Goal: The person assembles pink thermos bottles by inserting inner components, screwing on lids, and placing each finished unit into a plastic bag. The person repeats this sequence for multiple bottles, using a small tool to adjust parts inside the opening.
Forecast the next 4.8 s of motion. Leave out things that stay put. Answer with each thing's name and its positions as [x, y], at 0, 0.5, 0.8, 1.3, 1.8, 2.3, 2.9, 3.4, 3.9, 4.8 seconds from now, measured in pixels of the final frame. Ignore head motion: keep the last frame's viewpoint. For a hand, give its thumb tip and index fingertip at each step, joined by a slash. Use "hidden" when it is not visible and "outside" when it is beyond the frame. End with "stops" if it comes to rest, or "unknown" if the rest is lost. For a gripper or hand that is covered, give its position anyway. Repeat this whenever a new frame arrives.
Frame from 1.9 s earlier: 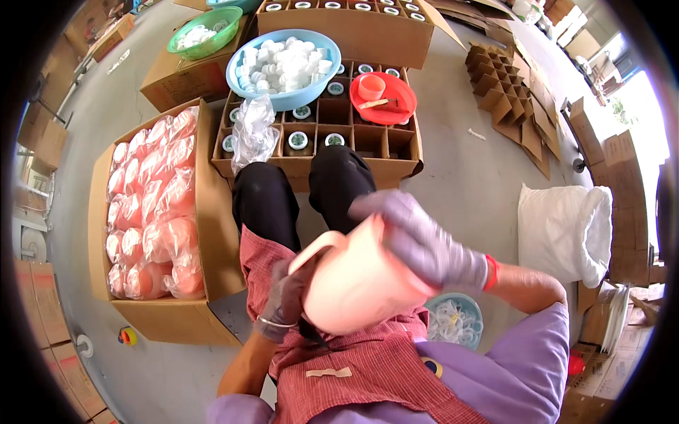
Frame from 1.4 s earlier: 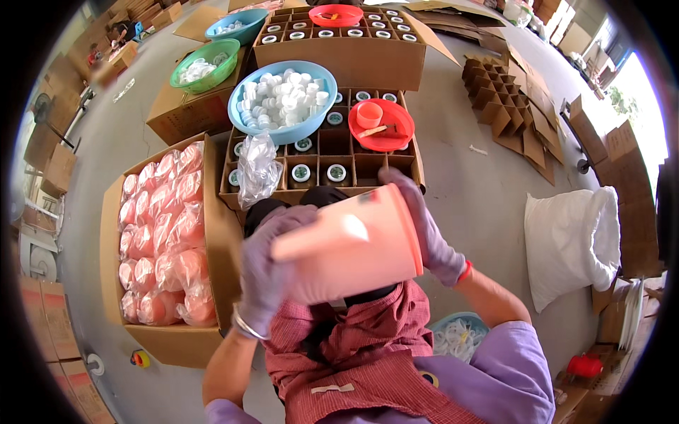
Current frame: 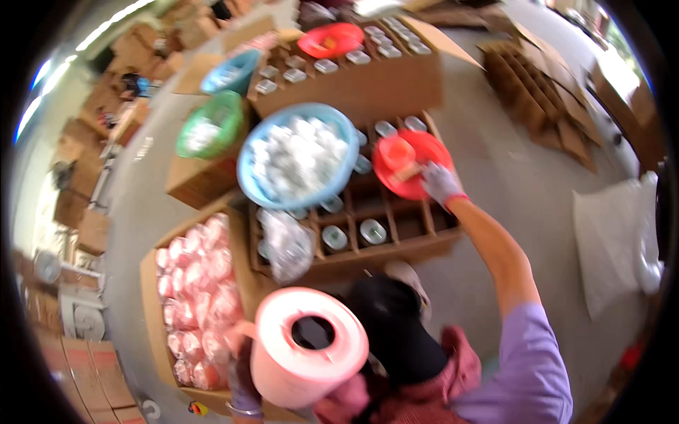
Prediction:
pink thermos with handle: [303, 350] [303, 342] [300, 327] [310, 343] [374, 379] [378, 383] [263, 268] [265, 271] [280, 265] [284, 270]
pink cup lid: [397, 153] [397, 153] [397, 153] [397, 153] [397, 153] [397, 153] [397, 153] [397, 153] [397, 153] [367, 261]
red-handled pronged tool: [414, 189] [396, 200] [382, 208] [372, 373] [391, 308] [427, 174] [421, 174] stops
white plastic stopper: hidden hidden hidden hidden hidden hidden [325, 150] [321, 247] hidden hidden
left hand: [242, 345]/[247, 337] [267, 341]/[266, 329] [280, 320]/[279, 304] [293, 336]/[294, 312] [332, 389]/[326, 360] [325, 400]/[327, 364] [279, 315]/[277, 300] [273, 319]/[277, 295] [282, 309]/[286, 287] [287, 324]/[289, 299]
right hand: [421, 182]/[421, 176] [422, 171]/[425, 164] [388, 220]/[382, 209] [365, 348]/[352, 342] [393, 314]/[384, 303] [422, 179]/[421, 172] [324, 165]/[321, 141] [312, 264]/[310, 228] [336, 223]/[325, 201] [365, 274]/[352, 237]

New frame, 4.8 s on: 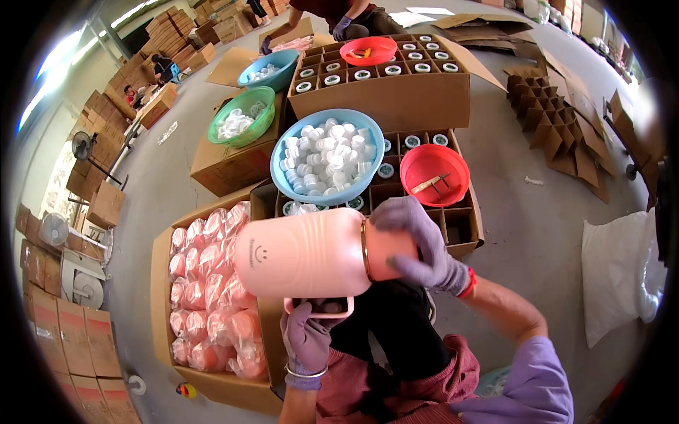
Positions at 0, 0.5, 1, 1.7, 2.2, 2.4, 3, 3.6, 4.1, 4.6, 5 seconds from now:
pink thermos with handle: [310, 254] [268, 292] [361, 343] [384, 387] [384, 387] [384, 387] [384, 387] [384, 387] [386, 386] [369, 400] [317, 403]
pink cup lid: [390, 250] [358, 272] [365, 266] [360, 349] [360, 349] [360, 349] [360, 349] [360, 349] [365, 347] [327, 371] [254, 389]
clear plastic bag: hidden hidden hidden [209, 327] [219, 320] [177, 309] [218, 240] [348, 322] [396, 364] [343, 383] [295, 403]
left hand: [304, 309]/[309, 284] [292, 337]/[287, 322] [322, 355]/[320, 337] [280, 311]/[269, 296] [206, 320]/[209, 323] [149, 306]/[154, 298] [225, 235]/[201, 203] [323, 375]/[326, 358] [341, 376]/[334, 348] [312, 408]/[298, 377] outside/[310, 415]
right hand: [387, 261]/[380, 226] [355, 262]/[347, 239] [362, 253]/[347, 250] [388, 278]/[373, 273] [382, 269]/[370, 264] [342, 275]/[334, 267] [291, 245]/[288, 240] [428, 375]/[423, 372] [433, 410]/[431, 401] [438, 406]/[420, 406] [395, 417]/[394, 408]

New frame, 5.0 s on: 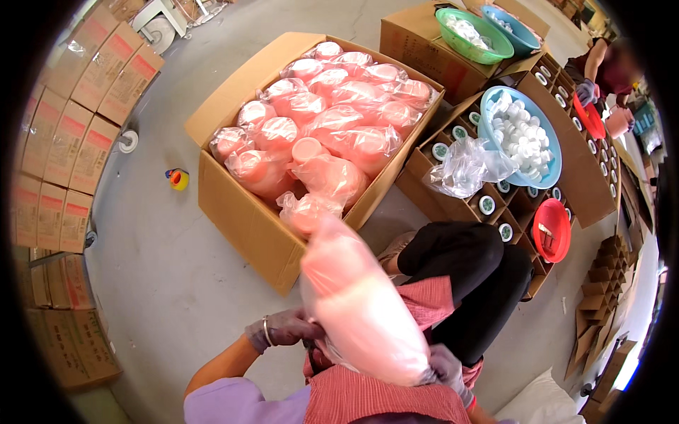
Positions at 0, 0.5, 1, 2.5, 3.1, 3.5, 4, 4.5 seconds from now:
pink thermos with handle: [366, 313] [255, 166] [275, 183] hidden hidden hidden hidden hidden
pink thermos with handle: [314, 164] [314, 164] [314, 164] [467, 349] [485, 335] [491, 324] [501, 321] [495, 340]
pink cup lid: [337, 258] [238, 141] [257, 165] hidden hidden hidden hidden hidden
pink cup lid: [308, 152] [308, 152] [308, 152] [503, 288] [559, 237] [560, 225] [536, 241] [536, 241]
clear plastic bag: [361, 302] [253, 167] [273, 183] hidden hidden hidden hidden hidden
small wooden-handled knife: [545, 230] [545, 230] [545, 230] [545, 230] [545, 230] [545, 230] [533, 233] [546, 271]
left hand: [326, 330]/[341, 319] [236, 183]/[239, 181] [252, 180]/[250, 178] [465, 240]/[473, 239] [482, 328]/[481, 271] [471, 329]/[478, 280] [482, 327]/[483, 289] [483, 337]/[486, 296]
right hand: [417, 375]/[419, 365] [317, 224]/[304, 194] [329, 238]/[328, 219] [483, 327]/[518, 271] [545, 239]/[557, 232] [551, 226]/[558, 222] [523, 241]/[522, 238] [534, 281]/[539, 284]

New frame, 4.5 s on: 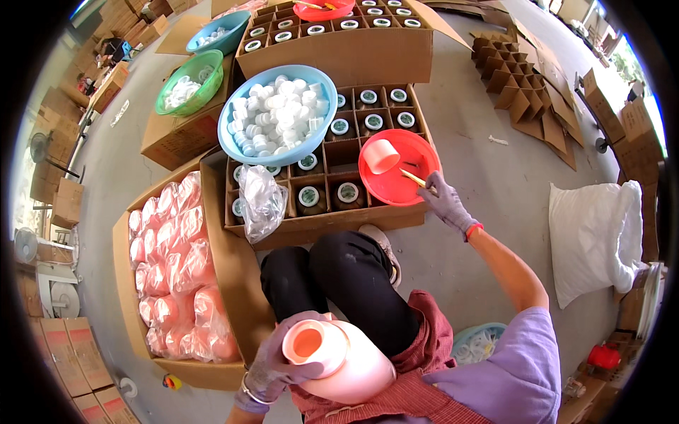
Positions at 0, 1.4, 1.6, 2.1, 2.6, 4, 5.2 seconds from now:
pink thermos with handle: [342, 360] [244, 283] [245, 283] [250, 294] [250, 298] [335, 344] [335, 344]
small wooden-handled knife: [414, 178] [350, 295] [352, 299] [344, 328] [325, 363] [394, 185] [394, 185]
pink base cap with black center: hidden hidden hidden hidden hidden [326, 324] [260, 221]
left hand: [328, 366]/[317, 318] [310, 310]/[292, 287] [309, 308]/[296, 289] [312, 310]/[281, 304] [317, 327]/[273, 312] [251, 337]/[269, 315] [220, 232]/[238, 218]
right hand: [421, 190]/[431, 186] [380, 308]/[361, 287] [383, 315]/[363, 291] [362, 341]/[355, 325] [342, 365]/[326, 381] [378, 324]/[365, 299] [291, 250]/[253, 228]

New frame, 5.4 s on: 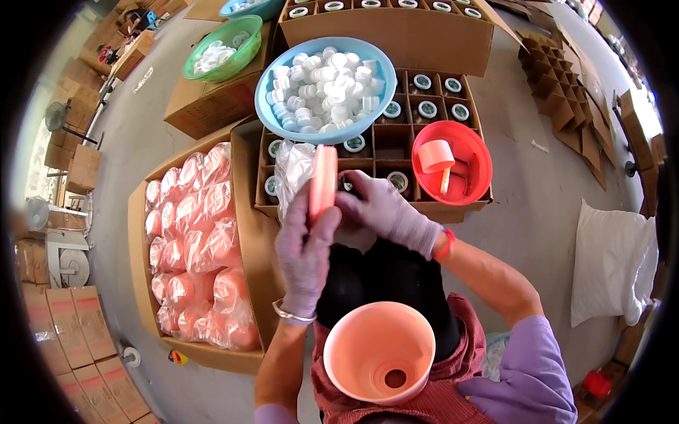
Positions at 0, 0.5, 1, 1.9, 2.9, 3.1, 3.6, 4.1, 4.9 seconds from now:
pink thermos with handle: [380, 353] [380, 353] [380, 353] [337, 394] [351, 349] [387, 357] [383, 355] stops
pink base cap with black center: [323, 185] [305, 189] [304, 186] [304, 186] [304, 186] [304, 186] [311, 183] [296, 178] [308, 260]
silvery glass thermos liner: [397, 182] [395, 184] [362, 192] hidden hidden [388, 344] [383, 354] stops
left hand: [322, 212]/[314, 188] [287, 191]/[277, 184] [315, 165]/[352, 161] [288, 380]/[293, 357] [318, 353]/[308, 314] [384, 351]/[370, 330] [307, 248]/[315, 235] [262, 182]/[306, 166] [244, 255]/[300, 221]
right hand: [335, 195]/[341, 182] [393, 192]/[386, 181] [377, 221]/[380, 165] [398, 415]/[378, 389] [420, 372]/[418, 344] [448, 204]/[452, 183] [332, 190]/[335, 189] [316, 214]/[303, 203] [345, 263]/[298, 277]

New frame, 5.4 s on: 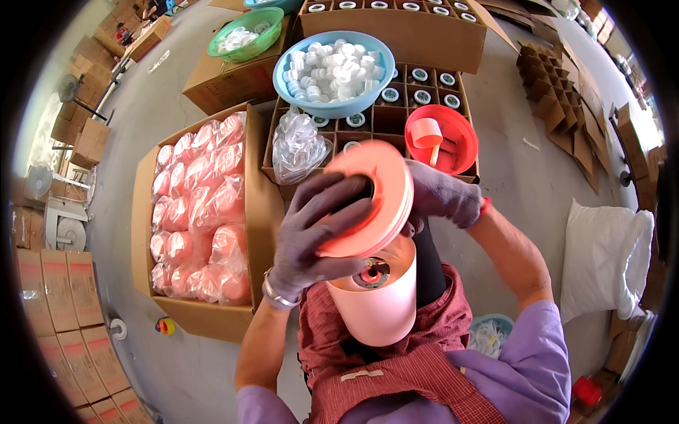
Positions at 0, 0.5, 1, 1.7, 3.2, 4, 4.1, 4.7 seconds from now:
pink thermos with handle: [375, 294] [377, 306] [425, 308] [405, 283] [401, 243] [391, 323] [389, 320] [260, 205]
pink base cap with black center: [363, 199] [372, 272] [479, 291] [488, 300] [497, 236] [447, 289] [426, 282] hidden
silvery glass thermos liner: [371, 273] hidden hidden hidden hidden hidden hidden [280, 196]
left hand: [369, 264]/[368, 205] [369, 310]/[373, 267] [380, 285]/[387, 280] [370, 272]/[355, 247] [363, 223]/[362, 206] [348, 291]/[349, 281] [346, 289]/[345, 258] [251, 251]/[251, 244]
right hand: [370, 188]/[364, 189] [349, 257]/[336, 237] [452, 280]/[433, 249] [461, 276]/[444, 214] [457, 226]/[446, 171] [430, 324]/[390, 278] [411, 321]/[370, 276] [374, 85]/[374, 86]

